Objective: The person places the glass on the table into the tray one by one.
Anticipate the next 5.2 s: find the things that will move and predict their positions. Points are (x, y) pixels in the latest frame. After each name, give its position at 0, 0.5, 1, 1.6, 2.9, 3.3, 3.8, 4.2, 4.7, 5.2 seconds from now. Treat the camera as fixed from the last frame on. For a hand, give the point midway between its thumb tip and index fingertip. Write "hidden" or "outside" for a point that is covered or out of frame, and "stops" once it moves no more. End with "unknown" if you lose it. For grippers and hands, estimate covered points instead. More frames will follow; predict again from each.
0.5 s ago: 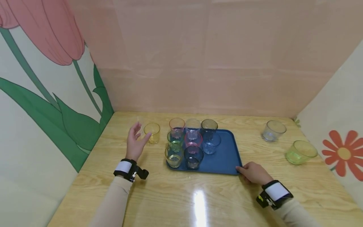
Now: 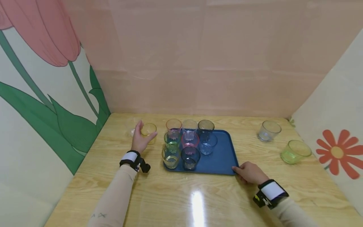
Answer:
yellow glass: (149, 132) (149, 132) (149, 132) (146, 133) (176, 154) (208, 170) (208, 172) (206, 174) (212, 172) (227, 162)
left hand: (158, 126) (159, 130) (159, 130) (156, 130) (188, 150) (217, 171) (210, 164) (203, 160) (188, 149) (162, 147)
right hand: (246, 173) (246, 174) (246, 174) (246, 174) (242, 148) (226, 147) (224, 153) (217, 168) (222, 168) (236, 160)

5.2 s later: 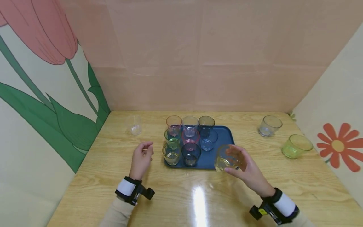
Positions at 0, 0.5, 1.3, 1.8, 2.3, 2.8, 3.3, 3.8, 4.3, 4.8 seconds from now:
yellow glass: (228, 158) (228, 156) (219, 157) (214, 156) (212, 156) stops
left hand: (162, 145) (173, 160) (175, 162) (175, 162) (175, 162) (175, 162) (175, 161) stops
right hand: (237, 156) (237, 153) (228, 153) (224, 154) (221, 154) (220, 155) (219, 155) (222, 156) (242, 156) (248, 168)

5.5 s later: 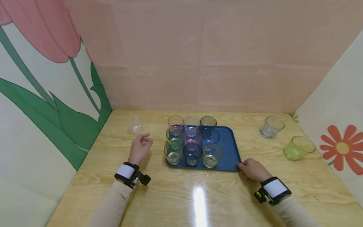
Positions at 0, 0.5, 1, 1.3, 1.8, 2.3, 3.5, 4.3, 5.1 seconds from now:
clear glass: (136, 125) (136, 125) (136, 125) (136, 123) (136, 124) (137, 129) (165, 145) (215, 176) (215, 171)
left hand: (160, 137) (143, 112) (140, 121) (144, 121) (145, 123) (147, 126) (176, 143) (220, 171) (211, 161)
right hand: (249, 169) (250, 170) (250, 169) (250, 170) (250, 170) (250, 170) (253, 160) (233, 148) (226, 169)

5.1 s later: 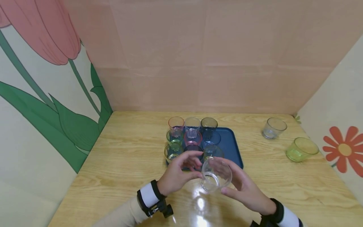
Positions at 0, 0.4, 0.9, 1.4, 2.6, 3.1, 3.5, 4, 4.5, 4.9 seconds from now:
clear glass: (216, 175) (230, 168) (245, 158) (240, 143) (226, 129) stops
left hand: (212, 164) (182, 144) (171, 153) (177, 161) stops
right hand: (227, 171) (241, 166) (258, 154) (252, 139) (237, 126) (237, 126) (247, 117) (280, 112) (332, 125) (330, 145)

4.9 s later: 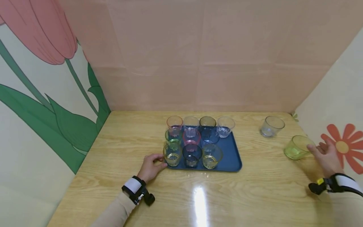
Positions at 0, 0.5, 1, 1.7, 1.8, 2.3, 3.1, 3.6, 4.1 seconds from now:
lime green glass: (299, 148) (299, 147) (298, 146) (275, 142) (270, 140) (241, 143) (229, 144) stops
right hand: (327, 142) (310, 145) (308, 146) (286, 141) (281, 141) (251, 142) (238, 142) stops

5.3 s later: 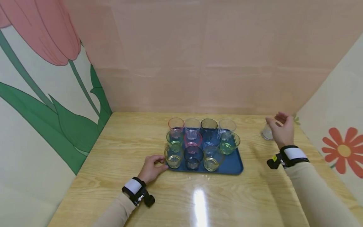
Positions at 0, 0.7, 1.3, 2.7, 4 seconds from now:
pale gray glass: (270, 131) (270, 131) (273, 130) (267, 133) (237, 160)
right hand: (283, 115) (288, 118) (286, 126) (279, 130) (248, 159)

